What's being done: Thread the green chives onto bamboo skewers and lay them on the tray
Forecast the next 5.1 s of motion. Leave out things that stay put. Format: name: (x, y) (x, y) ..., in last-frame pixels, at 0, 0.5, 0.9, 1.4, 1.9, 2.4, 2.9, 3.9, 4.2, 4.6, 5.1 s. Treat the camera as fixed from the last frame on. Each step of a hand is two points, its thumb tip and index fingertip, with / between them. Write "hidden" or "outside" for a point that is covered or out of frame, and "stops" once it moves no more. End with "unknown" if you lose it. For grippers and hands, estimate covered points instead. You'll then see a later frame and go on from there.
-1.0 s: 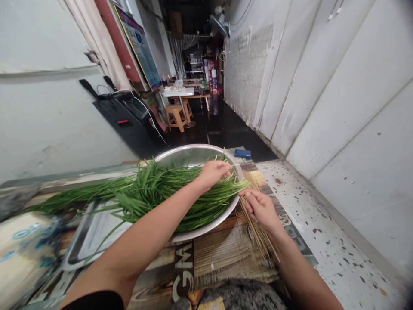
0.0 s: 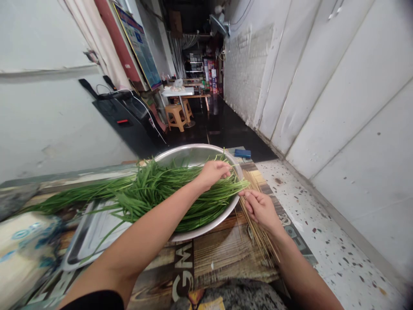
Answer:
green chive stalk: (230, 168) (231, 168) (235, 175) hidden hidden hidden hidden hidden hidden hidden hidden
left hand: (231, 169)/(232, 170) (231, 169)/(233, 169) (234, 177)/(238, 177) (222, 178)/(221, 178) (225, 176)/(227, 175) (232, 169)/(234, 169) stops

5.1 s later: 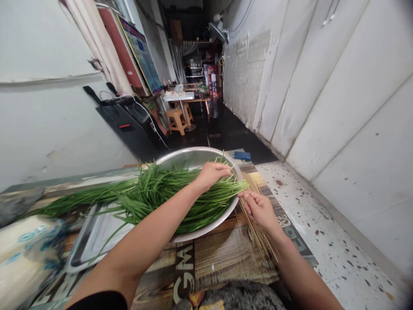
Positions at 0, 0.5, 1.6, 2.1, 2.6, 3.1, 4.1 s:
green chive stalk: hidden hidden (218, 176) (227, 169) (231, 169) (231, 169) (235, 178)
left hand: (232, 172)/(232, 169) (233, 175)/(233, 171) (219, 180)/(217, 182) (224, 171)/(226, 171) (230, 173)/(232, 170) (230, 173)/(231, 170) (228, 178)/(234, 177)

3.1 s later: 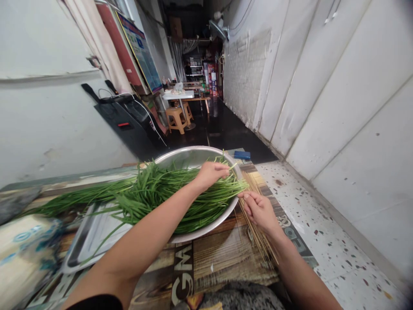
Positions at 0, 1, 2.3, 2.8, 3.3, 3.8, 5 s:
green chive stalk: (230, 168) (235, 177) hidden hidden hidden hidden hidden

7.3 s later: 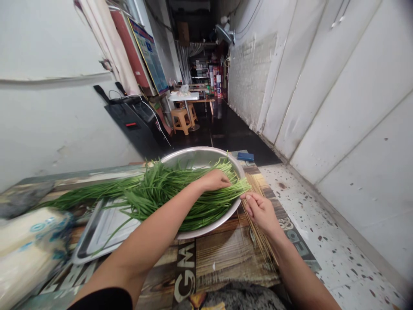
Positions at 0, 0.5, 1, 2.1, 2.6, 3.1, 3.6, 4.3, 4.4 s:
green chive stalk: hidden hidden (224, 179) (234, 170) stops
left hand: (230, 185)/(229, 187) (225, 187)/(231, 185) (220, 185)/(224, 186) (234, 172)/(235, 172) stops

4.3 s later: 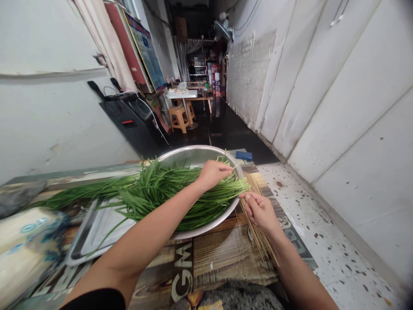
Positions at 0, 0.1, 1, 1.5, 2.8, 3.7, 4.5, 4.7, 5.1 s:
left hand: (230, 173)/(233, 170) (230, 173)/(233, 171) (223, 183)/(219, 185) (230, 174)/(231, 175) (231, 173)/(232, 170) stops

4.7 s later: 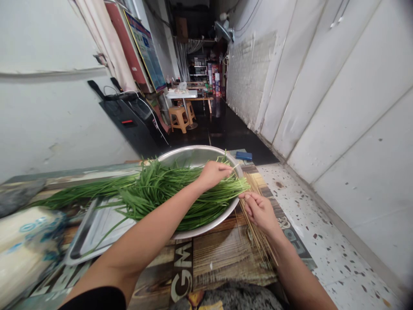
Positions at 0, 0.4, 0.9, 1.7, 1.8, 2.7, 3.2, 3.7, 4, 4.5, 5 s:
left hand: (231, 171)/(233, 170) (231, 173)/(233, 170) (232, 174)/(235, 172) (227, 184)/(229, 183) (225, 186)/(227, 186) (222, 179)/(223, 180) (227, 179)/(230, 175) (225, 173)/(228, 171) (229, 173)/(233, 172) stops

